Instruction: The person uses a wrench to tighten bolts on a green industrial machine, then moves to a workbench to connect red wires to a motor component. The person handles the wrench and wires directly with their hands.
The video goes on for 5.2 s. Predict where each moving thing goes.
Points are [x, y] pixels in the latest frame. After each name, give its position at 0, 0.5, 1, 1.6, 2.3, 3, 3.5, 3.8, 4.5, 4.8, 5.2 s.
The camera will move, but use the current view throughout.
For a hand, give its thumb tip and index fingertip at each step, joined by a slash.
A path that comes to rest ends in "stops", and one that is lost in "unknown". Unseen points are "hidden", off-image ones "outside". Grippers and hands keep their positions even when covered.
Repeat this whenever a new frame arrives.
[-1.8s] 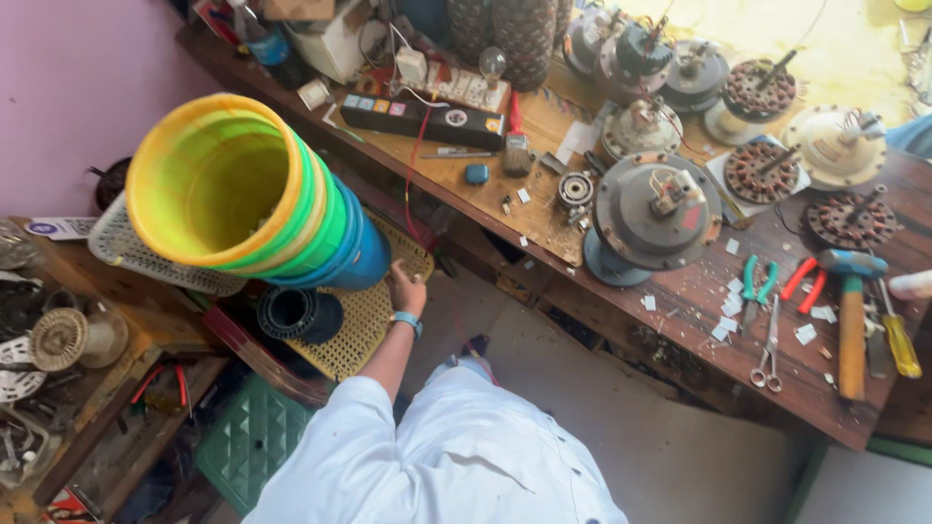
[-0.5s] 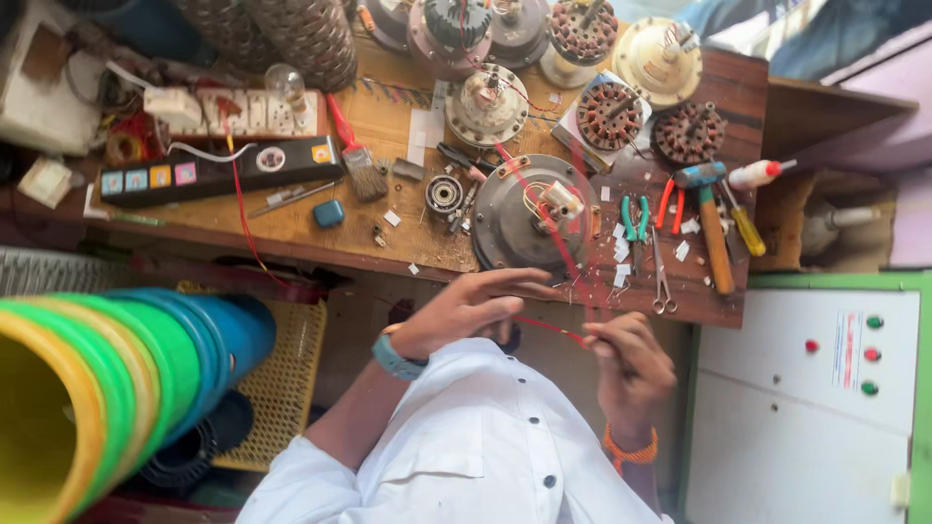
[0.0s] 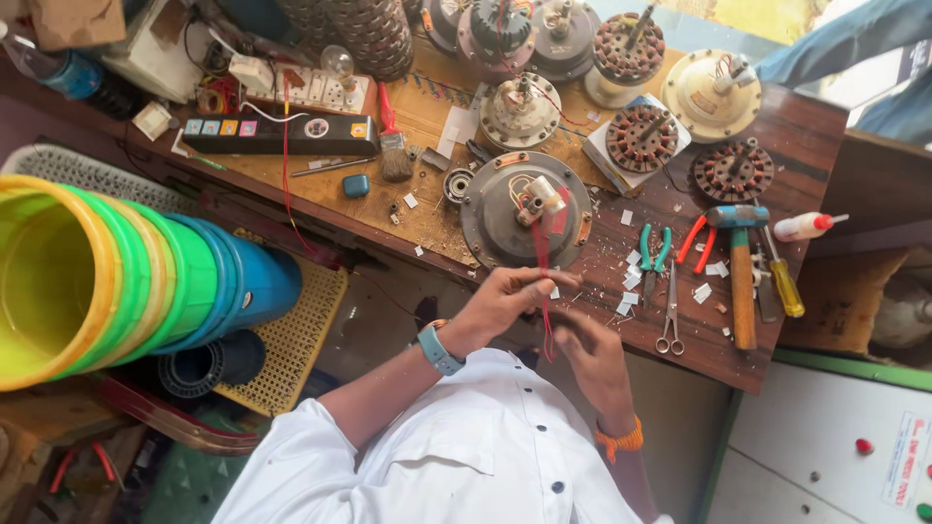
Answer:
red test lead wires: [548, 320] [544, 311] [552, 308] [565, 315] [560, 312] [571, 315] [567, 315] [565, 318] [559, 315] [557, 312] [540, 332]
left hand: [549, 282]/[571, 283] [493, 246]/[497, 222] [488, 254]/[486, 246] [491, 257]/[491, 253] [487, 255]/[489, 254] [487, 255]/[488, 255] [488, 255]/[490, 255] [485, 253]/[488, 256] [486, 251]/[488, 253] [495, 262]/[496, 256] [498, 261]/[498, 250]
right hand: [557, 331]/[553, 315] [647, 277]/[642, 274] [678, 281]/[672, 281] [694, 291]/[688, 288] [701, 292]/[693, 291] [705, 299]/[697, 298] [706, 299]/[697, 299] [707, 303]/[700, 302] [701, 299]/[692, 297] [696, 296]/[688, 294] [614, 290]/[618, 274]

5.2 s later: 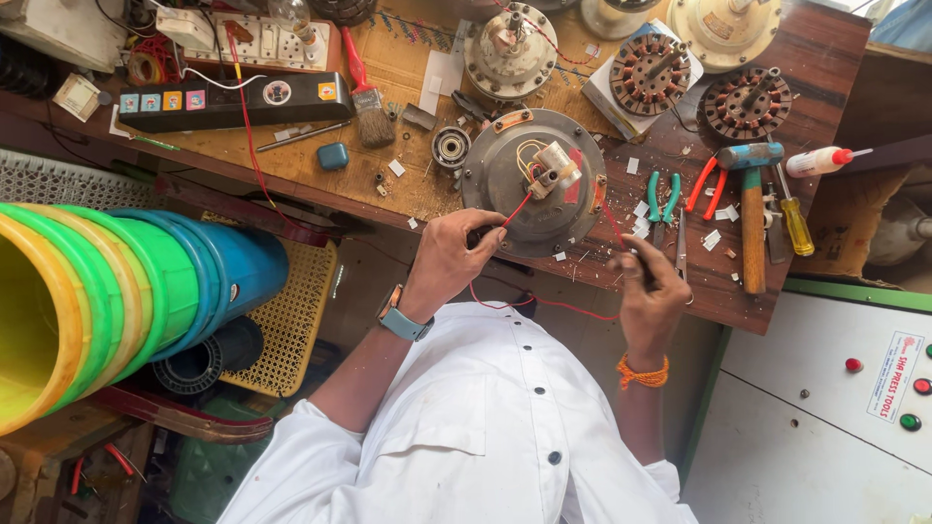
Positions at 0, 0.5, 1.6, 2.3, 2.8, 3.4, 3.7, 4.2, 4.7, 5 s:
red test lead wires: [553, 304] [542, 297] [532, 292] [532, 289] [529, 296] [561, 295] [573, 286] [569, 255] [641, 332] [703, 351]
left hand: [504, 233]/[502, 220] [492, 221]/[497, 208] [486, 212]/[491, 200] [487, 216]/[493, 203] [486, 218]/[493, 205] [524, 261]/[530, 251] [561, 271]/[568, 267] [566, 270]/[572, 266] [572, 261]/[584, 253] [535, 188]/[537, 152]
right hand: [630, 252]/[632, 233] [590, 249]/[588, 234] [589, 250]/[583, 233] [593, 249]/[587, 233] [584, 256]/[578, 240] [649, 263]/[652, 240] [601, 269]/[599, 258] [572, 281]/[566, 267] [718, 325]/[721, 328] [810, 355]/[797, 354]

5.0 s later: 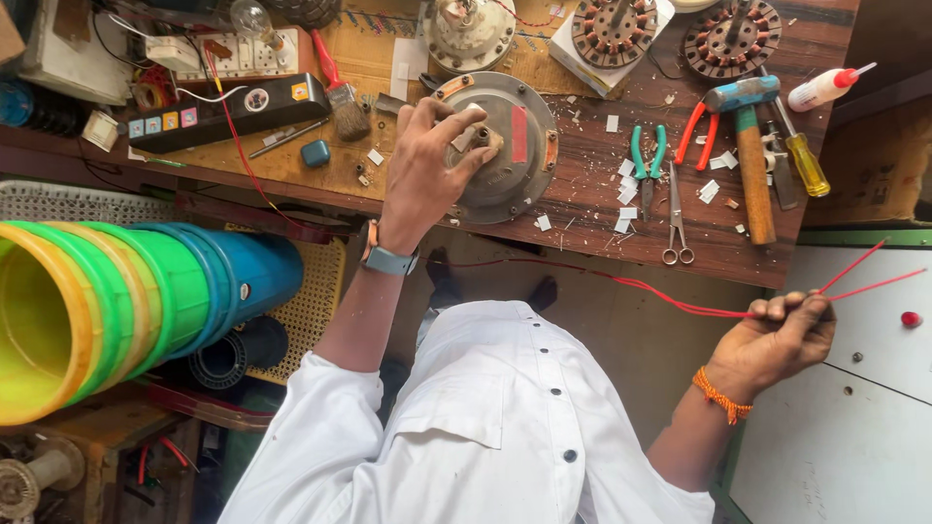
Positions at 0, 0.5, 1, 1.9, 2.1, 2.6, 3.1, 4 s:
red test lead wires: [706, 310] [738, 306] [735, 297] [746, 323] [751, 325] [763, 397] [749, 378] [753, 285]
teal-handled pliers: [648, 164] [648, 164] [648, 164] [648, 164] [648, 164] [646, 144] [690, 94] [423, 125]
left hand: [486, 152]/[480, 115] [487, 141]/[484, 113] [479, 136]/[465, 121] [469, 153]/[464, 137] [627, 207]/[625, 195] [646, 166]/[663, 81] [723, 85]/[716, 92] [324, 124]/[346, 78]
right hand: [824, 302]/[810, 302] [860, 295]/[845, 295] [874, 297]/[867, 292] [870, 329]/[859, 326] [883, 334]/[870, 331] [868, 439]/[859, 431] [882, 422]/[886, 424] [876, 256]/[862, 259]

